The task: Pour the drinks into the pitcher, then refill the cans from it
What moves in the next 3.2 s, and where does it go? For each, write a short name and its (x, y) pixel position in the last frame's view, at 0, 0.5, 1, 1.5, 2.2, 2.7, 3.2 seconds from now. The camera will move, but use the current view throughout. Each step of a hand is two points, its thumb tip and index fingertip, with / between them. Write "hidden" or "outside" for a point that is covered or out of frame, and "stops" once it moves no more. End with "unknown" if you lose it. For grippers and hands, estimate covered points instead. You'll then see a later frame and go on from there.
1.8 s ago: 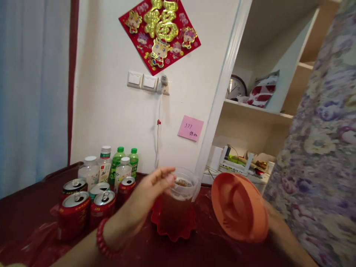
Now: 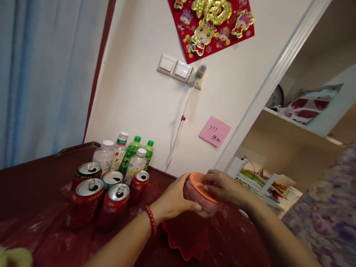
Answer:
orange pitcher lid: (203, 188) (201, 187) (206, 187) (203, 184) (240, 183) (262, 214) (260, 214)
clear plastic pitcher: (194, 212) (194, 212) (197, 212) (197, 211) (236, 218) (260, 247) (254, 242)
left hand: (201, 213)/(197, 176) (201, 211)/(200, 178) (202, 211)/(199, 176) (208, 206)/(200, 176) (253, 213)/(244, 175) (273, 245)/(263, 206) (255, 227)/(240, 197)

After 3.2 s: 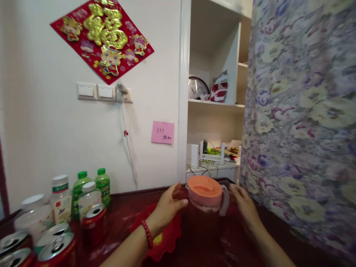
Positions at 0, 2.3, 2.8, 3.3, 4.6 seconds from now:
green and white can: hidden (52, 241) (57, 238) (126, 196) (158, 221)
left hand: (192, 201)/(186, 182) (52, 245)/(73, 225) (44, 251)/(72, 231) (115, 205)/(126, 181) (156, 229)/(161, 203)

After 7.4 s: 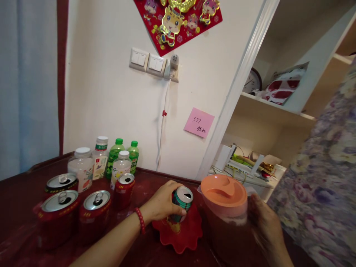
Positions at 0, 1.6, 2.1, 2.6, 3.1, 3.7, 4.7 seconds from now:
orange pitcher lid: (224, 192) (215, 194) stops
right hand: (249, 195)/(244, 196) (242, 194)/(240, 203) (241, 193)/(242, 205) (240, 192)/(243, 206) (239, 192)/(245, 209) (238, 192)/(242, 207) (239, 192)/(245, 210)

